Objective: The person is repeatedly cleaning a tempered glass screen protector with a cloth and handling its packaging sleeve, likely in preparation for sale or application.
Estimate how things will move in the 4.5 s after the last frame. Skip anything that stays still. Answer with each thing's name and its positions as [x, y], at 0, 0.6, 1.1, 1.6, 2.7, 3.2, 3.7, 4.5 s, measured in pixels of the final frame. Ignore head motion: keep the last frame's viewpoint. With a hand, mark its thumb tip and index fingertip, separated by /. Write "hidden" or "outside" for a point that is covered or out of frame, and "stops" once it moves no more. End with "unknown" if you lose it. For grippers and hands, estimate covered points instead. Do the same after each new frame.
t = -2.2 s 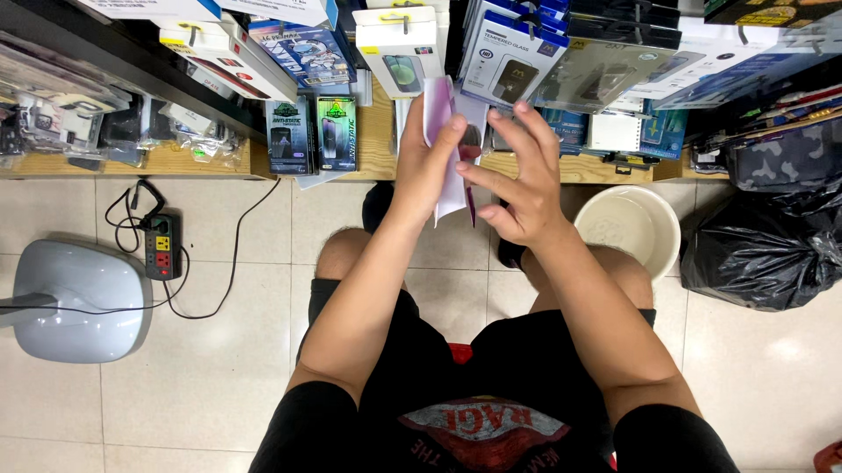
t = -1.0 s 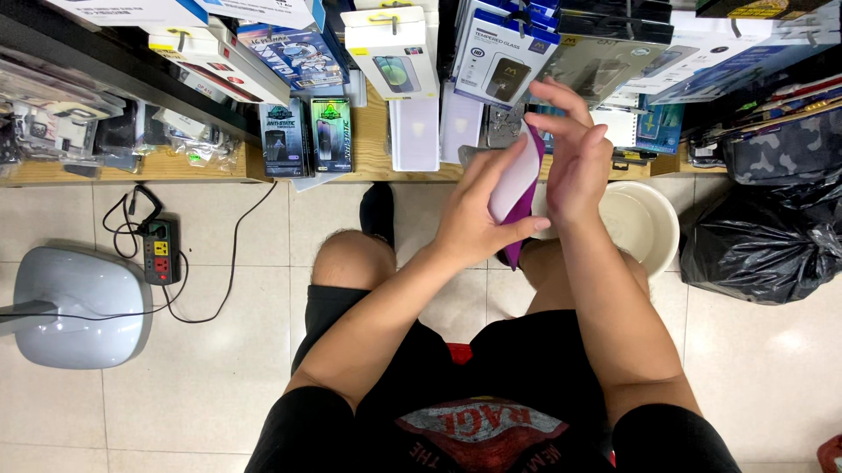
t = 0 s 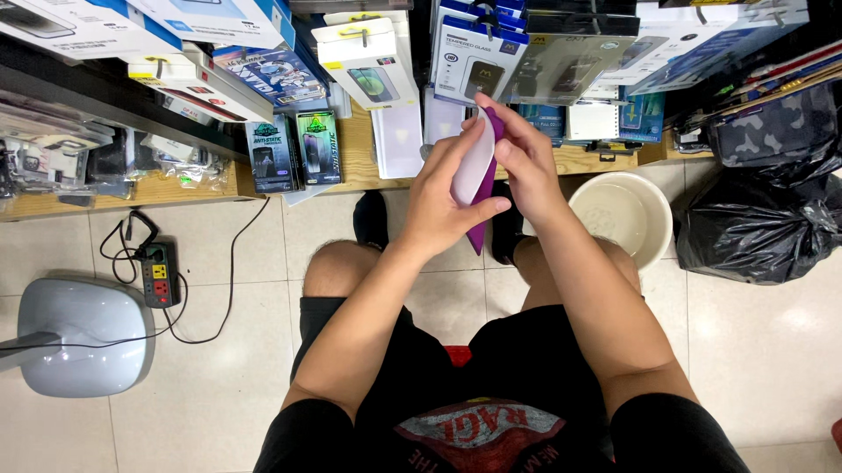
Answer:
purple tempered glass screen protector: [488, 177] [522, 149] [504, 171] [500, 177] [492, 164] [477, 133] [464, 153] [439, 154]
white paper sleeve: [472, 160] [418, 154] [424, 155] [426, 157] [437, 161] [460, 136] [441, 130] [418, 230]
gray cleaning cloth: hidden [448, 146] hidden hidden hidden [411, 139] [482, 165] [507, 131]
left hand: [512, 206]/[480, 120] [417, 147]/[408, 99] [418, 144]/[424, 112] [427, 145]/[417, 110] [426, 140]/[441, 118] [459, 152]/[463, 114] [450, 150]/[482, 152] [404, 134]/[465, 127]
right hand: [498, 145]/[482, 96] [570, 101]/[528, 65] [552, 124]/[499, 90] [550, 147]/[487, 104] [530, 127]/[485, 94] [479, 138]/[497, 84] [498, 137]/[502, 87] [507, 114]/[501, 107]

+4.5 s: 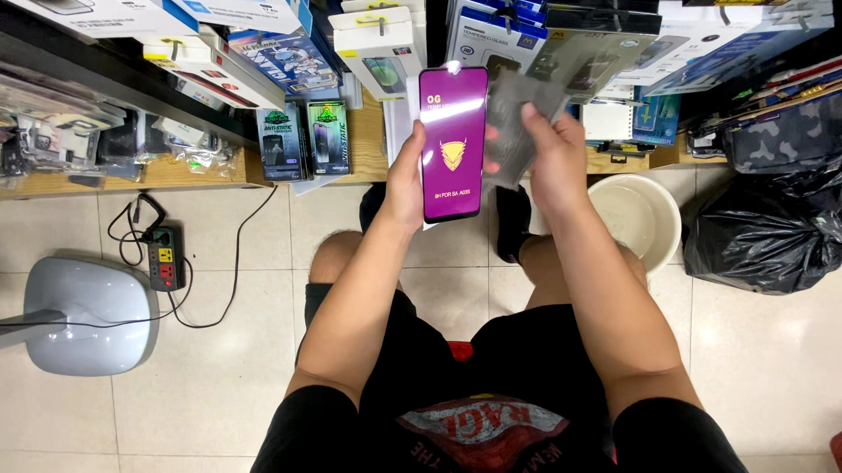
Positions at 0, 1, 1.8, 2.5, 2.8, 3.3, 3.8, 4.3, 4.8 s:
purple tempered glass screen protector: [453, 145] [419, 118] [455, 187] [394, 127] [389, 128] [454, 173] [402, 131] [366, 125] [454, 202]
white paper sleeve: [428, 221] [377, 95] [436, 185] [354, 88] [341, 88] [430, 178] [364, 86] [315, 75] [456, 98]
gray cleaning cloth: [521, 125] [433, 175] [473, 117] [416, 196] [449, 198] [479, 115] [418, 175] [441, 209] [473, 131]
left hand: [419, 123]/[479, 119] [385, 110]/[442, 93] [438, 140]/[467, 137] [356, 103]/[400, 75] [352, 99]/[386, 71] [432, 133]/[465, 123] [361, 111]/[409, 84] [326, 95]/[362, 64] [437, 142]/[459, 128]
right hand: [522, 108]/[516, 100] [419, 199]/[402, 180] [455, 140]/[451, 102] [412, 227]/[387, 210] [456, 191]/[454, 178] [468, 135]/[463, 101] [409, 208]/[390, 185] [446, 192]/[443, 182] [453, 154]/[445, 129]

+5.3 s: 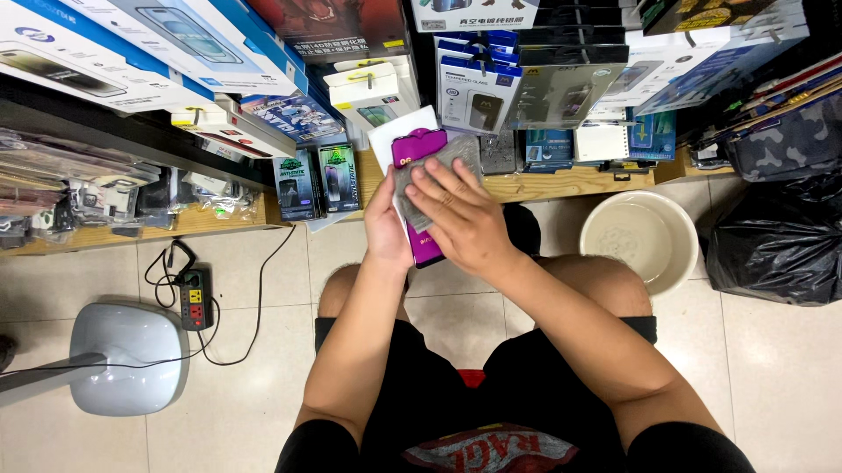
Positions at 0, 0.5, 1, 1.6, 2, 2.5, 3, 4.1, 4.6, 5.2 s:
purple tempered glass screen protector: [420, 191] [362, 167] [397, 176] [449, 217] [426, 190] [360, 167] [430, 189] [392, 167] [448, 198] [393, 173]
white paper sleeve: [389, 142] [313, 121] [349, 128] [424, 218] [392, 147] [307, 118] [392, 142] [344, 134] [416, 158] [348, 134]
gray cleaning cloth: [434, 181] [395, 238] [475, 178] [460, 162] [431, 183] [396, 255] [486, 179] [436, 206] [449, 158] [401, 257]
left hand: [389, 169]/[417, 159] [318, 146]/[355, 113] [356, 144]/[393, 117] [425, 170]/[450, 170] [393, 162]/[429, 147] [313, 142]/[351, 111] [395, 159]/[423, 149] [348, 144]/[392, 132] [425, 162]/[449, 166] [350, 145]/[385, 119]
right hand: [422, 210]/[406, 189] [402, 262]/[382, 252] [492, 181]/[484, 168] [450, 181]/[434, 156] [425, 209]/[402, 190] [412, 257]/[390, 254] [478, 152]/[492, 140] [429, 197]/[447, 192] [450, 151]/[460, 148] [404, 235]/[396, 238]

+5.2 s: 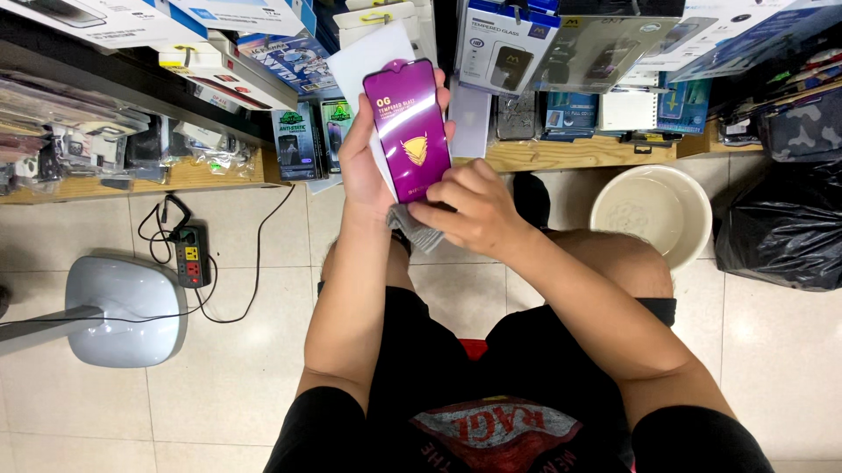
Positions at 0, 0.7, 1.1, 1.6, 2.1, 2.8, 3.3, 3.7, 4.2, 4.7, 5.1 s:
purple tempered glass screen protector: [412, 134] [402, 131] [430, 149] [444, 145] [464, 120] [619, 59] [588, 66] [535, 77] [497, 115] hidden hidden
white paper sleeve: [363, 85] [354, 72] [388, 92] [416, 103] [442, 105] [449, 116] [455, 128] [467, 133] [469, 162] [444, 142] [443, 104]
gray cleaning cloth: [418, 229] [603, 98] [543, 112] hidden hidden hidden [529, 116] stops
left hand: [365, 99]/[405, 70] [349, 93]/[403, 61] [383, 104]/[449, 89] [427, 131]/[458, 96] [499, 152]/[448, 72] [442, 123]/[445, 111] [451, 129]/[457, 121] [476, 138]/[475, 117] [481, 161]/[490, 119] [403, 105]/[457, 87] [401, 101]/[387, 85]
right hand: [421, 204]/[412, 207] [626, 83]/[634, 80] [572, 110]/[580, 113] [485, 110]/[489, 67] [483, 152]/[477, 58] [765, 27]/outside [681, 36]/outside [560, 59]/[605, 3] [510, 80]/[527, 35] [480, 102]/[489, 61] [480, 132]/[494, 126]

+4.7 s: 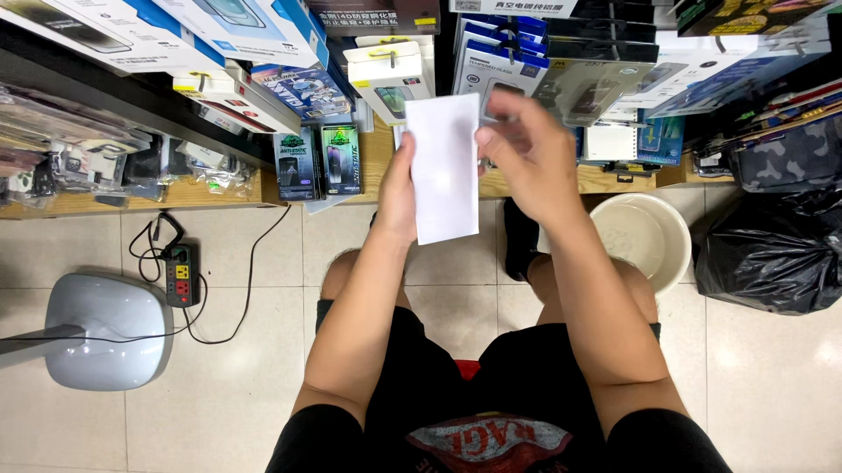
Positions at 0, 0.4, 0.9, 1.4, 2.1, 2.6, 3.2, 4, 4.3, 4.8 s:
white paper sleeve: [445, 168] [441, 134] [474, 137] [467, 131] [467, 129] [462, 129] [467, 136] [468, 137] [470, 132] [416, 152]
left hand: [408, 134]/[457, 119] [404, 130]/[392, 115] [457, 148]/[431, 134] [423, 136]/[413, 128] [389, 124]/[402, 108] [429, 138]/[374, 89] [423, 133]/[408, 129] [406, 128]/[402, 114] [381, 128]/[368, 104] [379, 134]/[376, 121]
right hand: [479, 133]/[487, 98] [477, 159]/[490, 154] [469, 146]/[537, 116] [502, 133]/[529, 113] [508, 141]/[518, 137] [498, 131]/[546, 76] [501, 136]/[544, 79] [514, 143]/[520, 126] [498, 143]/[496, 136] [416, 190]/[413, 184]

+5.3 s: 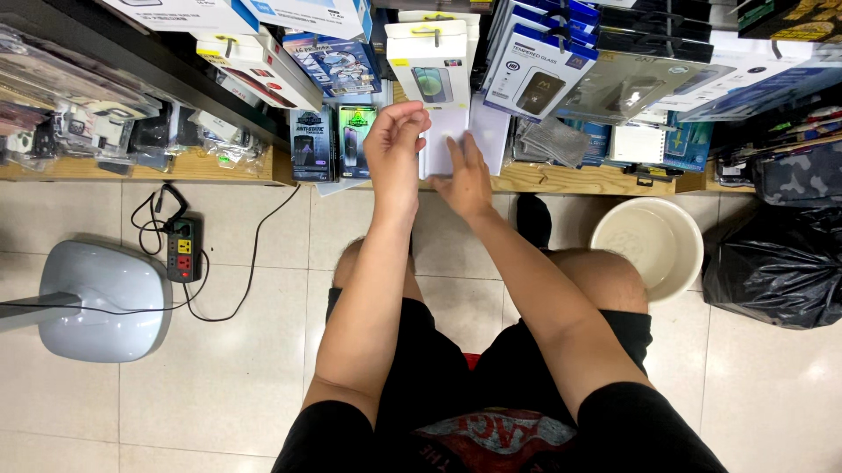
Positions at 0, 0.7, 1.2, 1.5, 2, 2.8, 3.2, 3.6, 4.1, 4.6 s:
white paper sleeve: [489, 135] [489, 135] [493, 139] [499, 154] [543, 193] hidden [719, 200] outside hidden hidden
purple tempered glass screen protector: hidden hidden hidden hidden hidden [490, 78] [478, 71] [548, 127] [620, 172] [615, 176]
left hand: [419, 118]/[421, 106] [426, 122]/[429, 109] [430, 120]/[433, 108] [432, 122]/[436, 108] [433, 102]/[473, 88] [440, 113]/[532, 134] [440, 109]/[518, 125] [499, 143]/[564, 179] [558, 223]/[603, 234] [551, 187]/[611, 219]
right hand: [431, 181]/[449, 140] [482, 162]/[504, 168] [495, 162]/[500, 167] [501, 169]/[505, 172] [508, 175]/[496, 173] [482, 209]/[478, 202] [469, 217]/[467, 221] [604, 169]/[561, 117] [719, 141]/[672, 96] [717, 121]/[666, 95]

